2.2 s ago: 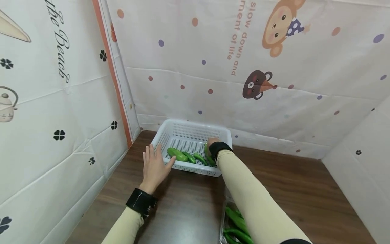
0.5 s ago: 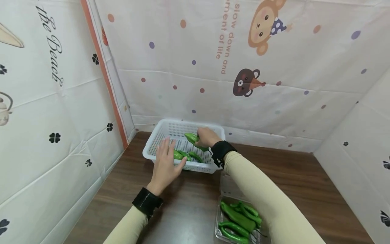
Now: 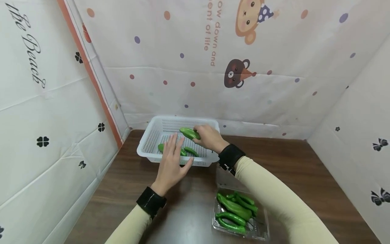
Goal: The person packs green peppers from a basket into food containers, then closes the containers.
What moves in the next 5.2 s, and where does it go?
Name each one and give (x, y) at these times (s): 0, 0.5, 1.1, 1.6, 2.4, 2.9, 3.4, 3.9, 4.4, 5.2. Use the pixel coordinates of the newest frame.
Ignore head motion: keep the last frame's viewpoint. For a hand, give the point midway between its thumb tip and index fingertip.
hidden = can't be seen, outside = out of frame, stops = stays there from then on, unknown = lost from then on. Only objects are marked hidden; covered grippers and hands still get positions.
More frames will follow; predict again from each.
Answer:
large thick green pepper: (191, 134) (197, 138) (206, 146) (222, 160) (237, 184) (236, 194) (232, 204) (232, 207) (230, 213) (229, 210)
left hand: (188, 149) (194, 150) (199, 155) (205, 166) (217, 181) (222, 194) (224, 204) stops
right hand: (194, 137) (199, 141) (209, 148) (225, 163) (241, 188) (240, 199) (235, 209) (235, 211) (234, 215) (234, 214)

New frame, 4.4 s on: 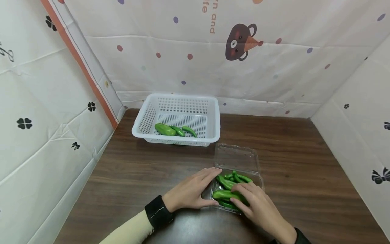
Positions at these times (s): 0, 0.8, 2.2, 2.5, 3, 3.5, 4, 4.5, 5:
right hand: (232, 199) (232, 198) (230, 199) (231, 196) (223, 176) (211, 151) (200, 133) (192, 127) (185, 124)

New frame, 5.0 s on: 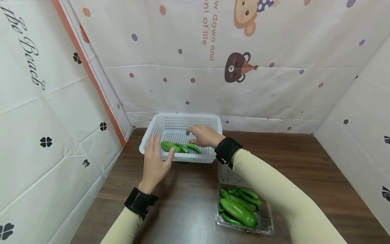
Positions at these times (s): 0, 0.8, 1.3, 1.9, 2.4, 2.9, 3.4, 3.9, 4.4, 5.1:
slender dark green pepper: (183, 148) (183, 148) (183, 148) (183, 148) (181, 147) (180, 145) (179, 143) (180, 142) stops
left hand: (167, 143) (160, 143) (159, 145) stops
right hand: (188, 139) (183, 140) (183, 144) (182, 148) (184, 150) (185, 149) (184, 147) (183, 145) (183, 144) (184, 142)

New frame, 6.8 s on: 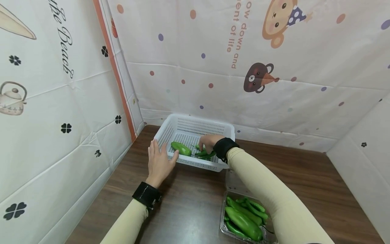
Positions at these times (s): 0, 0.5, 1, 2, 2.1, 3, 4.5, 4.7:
slender dark green pepper: (202, 152) (202, 153) (203, 151) (199, 143) (200, 143) (200, 144) (211, 149) (213, 149)
left hand: (172, 149) (172, 149) (173, 149) (182, 147) (185, 148) (196, 153) (206, 158) (208, 159)
right hand: (207, 152) (209, 152) (208, 149) (203, 145) (203, 145) (203, 145) (214, 150) (217, 151)

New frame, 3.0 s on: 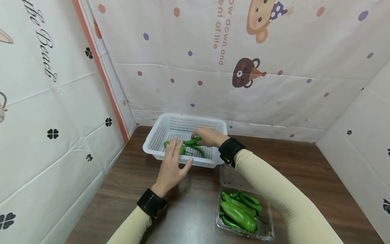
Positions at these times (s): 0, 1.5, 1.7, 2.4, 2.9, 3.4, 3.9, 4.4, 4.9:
slender dark green pepper: (192, 142) (203, 146) (205, 146) (213, 151) (225, 159) (233, 166) (239, 172) (242, 180) (242, 190)
left hand: (188, 151) (198, 155) (199, 156) (206, 162) (212, 170) (218, 178) (221, 183) (225, 188) (228, 195)
right hand: (194, 142) (206, 147) (208, 148) (219, 153) (231, 162) (240, 169) (246, 175) (249, 185) (250, 195)

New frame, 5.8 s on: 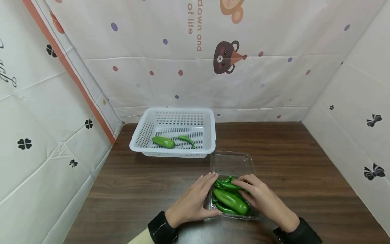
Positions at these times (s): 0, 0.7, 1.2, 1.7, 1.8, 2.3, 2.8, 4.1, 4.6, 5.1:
right hand: (238, 191) (237, 197) (238, 197) (238, 197) (238, 197) (238, 197) (237, 177) (183, 128) (178, 128) (177, 132)

